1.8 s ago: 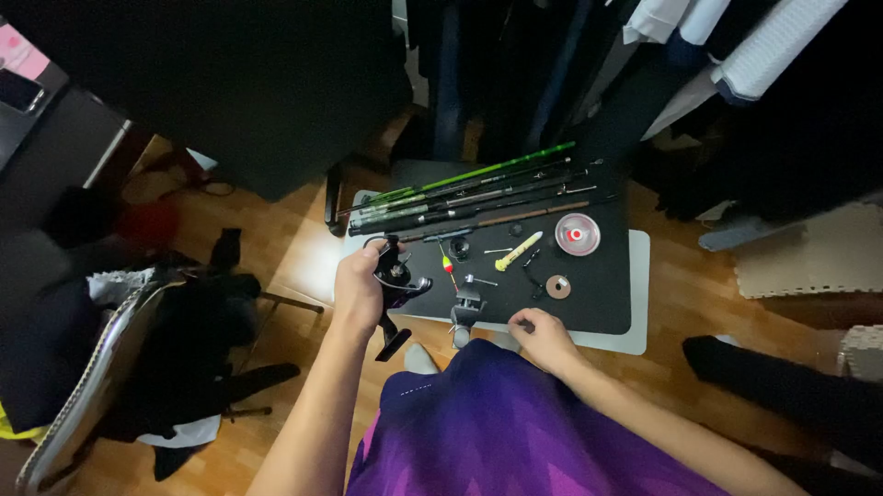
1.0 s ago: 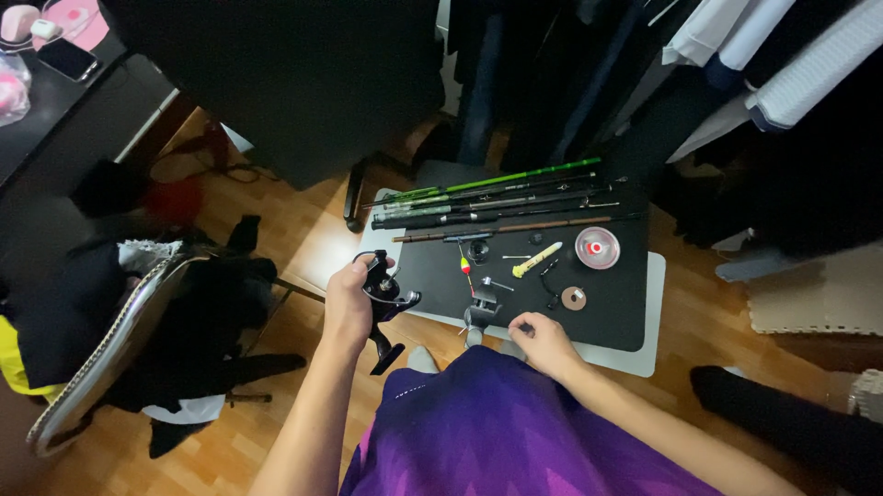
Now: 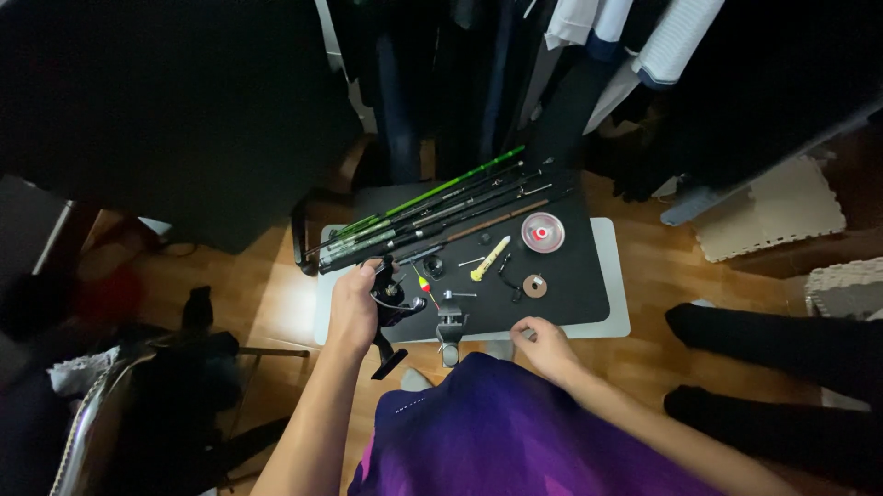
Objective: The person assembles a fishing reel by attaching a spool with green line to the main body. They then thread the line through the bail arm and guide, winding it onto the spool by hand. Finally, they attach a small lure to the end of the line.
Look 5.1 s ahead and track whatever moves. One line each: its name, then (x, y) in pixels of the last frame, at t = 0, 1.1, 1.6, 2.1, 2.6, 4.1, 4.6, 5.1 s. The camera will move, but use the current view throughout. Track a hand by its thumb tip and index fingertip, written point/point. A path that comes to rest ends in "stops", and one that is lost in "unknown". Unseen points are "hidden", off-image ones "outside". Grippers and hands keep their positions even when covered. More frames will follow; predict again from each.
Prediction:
purple spool with green line: (433, 266) (433, 266) (433, 266) (433, 266) (428, 281) (454, 223) (448, 234) (453, 239)
left hand: (368, 269)/(396, 269) (369, 264)/(399, 270) (364, 265)/(395, 271) (370, 272)/(397, 279) (369, 271)/(395, 283) (363, 253)/(399, 261) (369, 259)/(413, 264) (366, 261)/(413, 267)
right hand: (513, 335)/(514, 334) (510, 336)/(509, 335) (484, 323)/(494, 293) (448, 307)/(454, 269) (432, 317)/(436, 282) (469, 231)/(472, 228) (468, 217)/(437, 224) (470, 211)/(448, 230)

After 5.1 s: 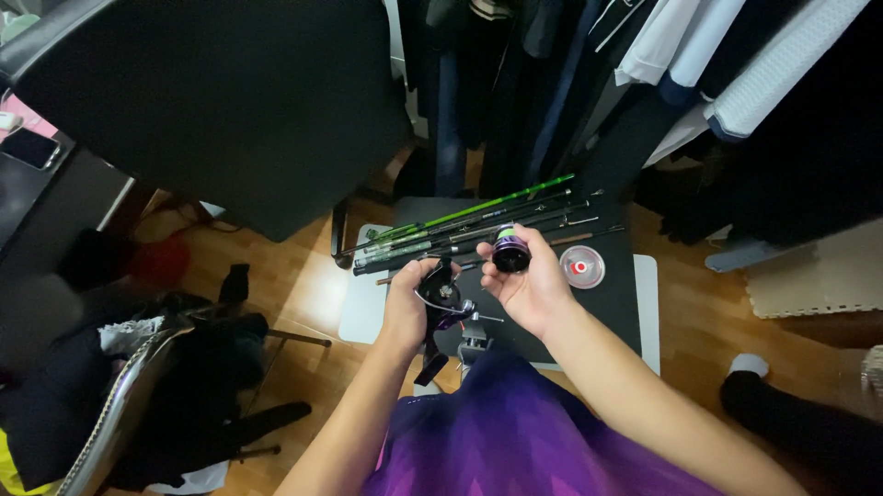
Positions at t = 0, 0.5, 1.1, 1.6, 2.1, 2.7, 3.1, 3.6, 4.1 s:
black and purple fishing reel body: (441, 303) (445, 305) (462, 310) (459, 303) (458, 303) (456, 304) stops
left hand: (413, 259)/(456, 272) (417, 263)/(460, 275) (435, 265)/(473, 284) (431, 259)/(475, 279) (425, 256)/(473, 276) (423, 258)/(473, 276) (418, 258)/(470, 277) (418, 260)/(471, 279) (420, 252)/(479, 281)
right hand: (520, 226)/(494, 241) (517, 234)/(495, 247) (529, 232)/(509, 242) (515, 231)/(512, 232) (515, 234)/(511, 222) (541, 231)/(505, 242) (543, 233)/(511, 257) (546, 232)/(509, 249) (535, 226)/(489, 251)

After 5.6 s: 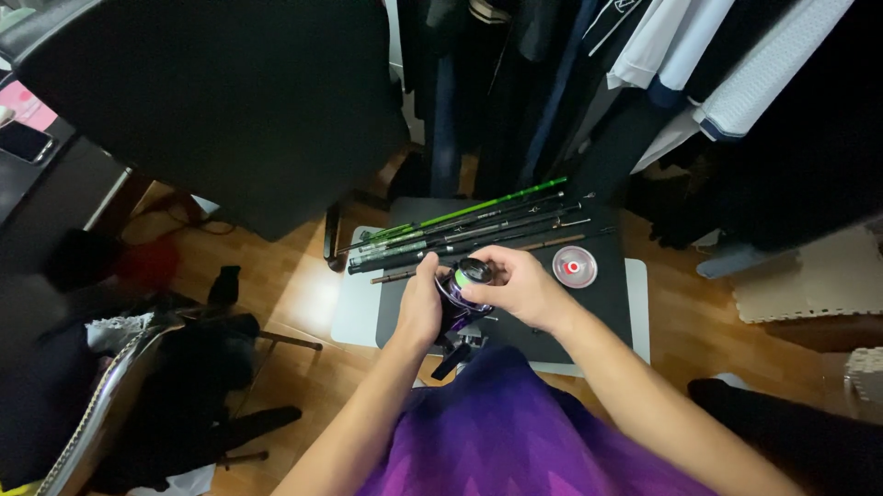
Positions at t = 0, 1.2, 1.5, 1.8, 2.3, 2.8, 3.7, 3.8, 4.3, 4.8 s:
black and purple fishing reel body: (459, 314) (459, 333) (456, 337) (451, 337) (429, 326) (415, 313) (422, 298) (425, 292) (436, 286) (449, 290)
purple spool with green line: (470, 278) (476, 293) (470, 297) (461, 298) (428, 284) (416, 274) (423, 263) (427, 256) (438, 252) (453, 258)
left hand: (429, 255)/(460, 281) (456, 279)/(481, 295) (456, 283)/(482, 298) (449, 281)/(471, 300) (409, 261)/(447, 284) (396, 249)/(430, 269) (410, 234)/(443, 260) (412, 231)/(443, 257) (428, 224)/(455, 251) (444, 230)/(468, 258)
right hand: (467, 293)/(464, 272) (471, 313)/(475, 292) (468, 321)/(463, 298) (459, 308)/(449, 293) (515, 287)/(515, 273) (506, 323)/(504, 322) (526, 343)/(518, 350) (528, 349)/(520, 355) (514, 353)/(510, 360) (518, 351)/(512, 356)

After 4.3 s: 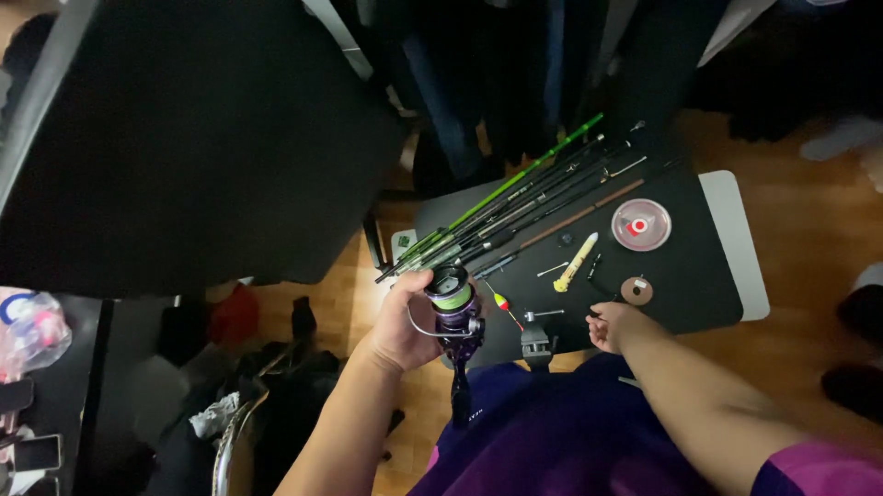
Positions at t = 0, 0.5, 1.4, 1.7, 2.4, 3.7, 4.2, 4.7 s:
black and purple fishing reel body: (459, 335) (477, 330) (489, 328) (508, 332) (556, 330) (561, 329) (555, 330) (554, 331)
purple spool with green line: (451, 293) (471, 290) (485, 288) (508, 291) (595, 282) (580, 295) (592, 285) (611, 271)
left hand: (427, 269)/(471, 281) (450, 264)/(490, 280) (463, 262)/(508, 288) (491, 268)/(524, 286) (526, 243)/(574, 284) (527, 264)/(544, 253) (551, 314)/(570, 287) (553, 325)/(563, 273)
right hand: (592, 308)/(589, 318) (596, 308)/(590, 314) (597, 306)/(588, 321) (591, 260)/(578, 263) (588, 255)/(575, 254) (565, 281)/(565, 276) (594, 251)/(577, 263) (627, 231)/(598, 252)

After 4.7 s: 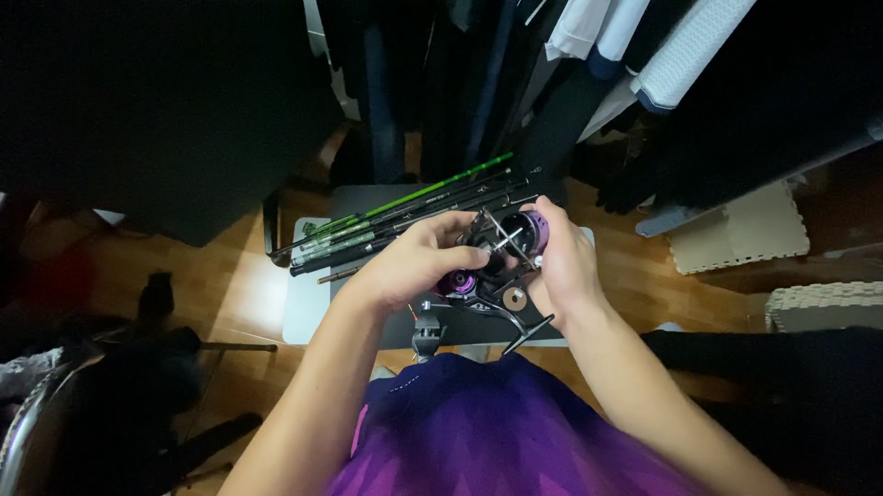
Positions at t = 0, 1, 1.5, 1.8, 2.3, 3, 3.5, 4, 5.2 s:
black and purple fishing reel body: (479, 270) (479, 277) (472, 270) (462, 267) (468, 262) (475, 260) (472, 262) (472, 264) (452, 264)
purple spool with green line: (527, 233) (513, 244) (499, 243) (499, 237) (502, 234) (512, 238) (508, 239) (508, 237) (488, 241)
left hand: (483, 256)/(492, 228) (492, 262)/(486, 232) (477, 265)/(469, 212) (457, 257)/(461, 218) (470, 249)/(458, 202) (484, 251)/(461, 198) (482, 252)/(452, 200) (483, 255)/(450, 202) (447, 256)/(453, 202)
right hand: (544, 201)/(520, 217) (532, 211)/(512, 215) (503, 210)/(499, 219) (502, 228)/(483, 228) (524, 214)/(492, 214) (532, 223)/(487, 223) (530, 225)/(488, 224) (532, 226)/(493, 216) (493, 232)/(481, 218)

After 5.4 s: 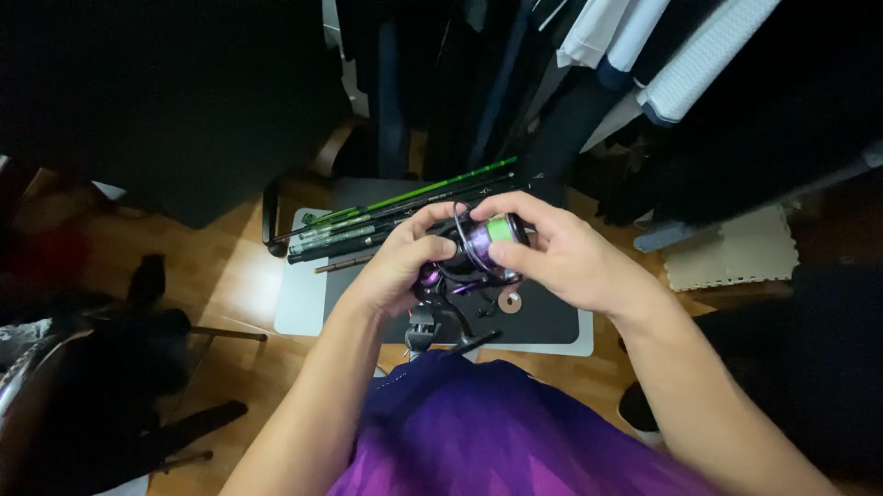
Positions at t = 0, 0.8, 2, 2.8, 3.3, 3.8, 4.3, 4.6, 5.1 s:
purple spool with green line: (495, 238) (500, 233) (521, 200) (537, 199) (528, 201) (523, 204) stops
left hand: (451, 248)/(464, 210) (459, 246)/(444, 199) (450, 232)/(473, 179) (474, 222)/(455, 188) (473, 217)/(449, 188) (476, 218)/(445, 193) stops
right hand: (496, 245)/(477, 220) (499, 235)/(485, 217) (556, 164)/(504, 179) (579, 169)/(513, 183) (570, 168)/(509, 177) (565, 171)/(503, 183) (564, 175)/(503, 187) (561, 173)/(500, 187) (556, 175)/(498, 186)

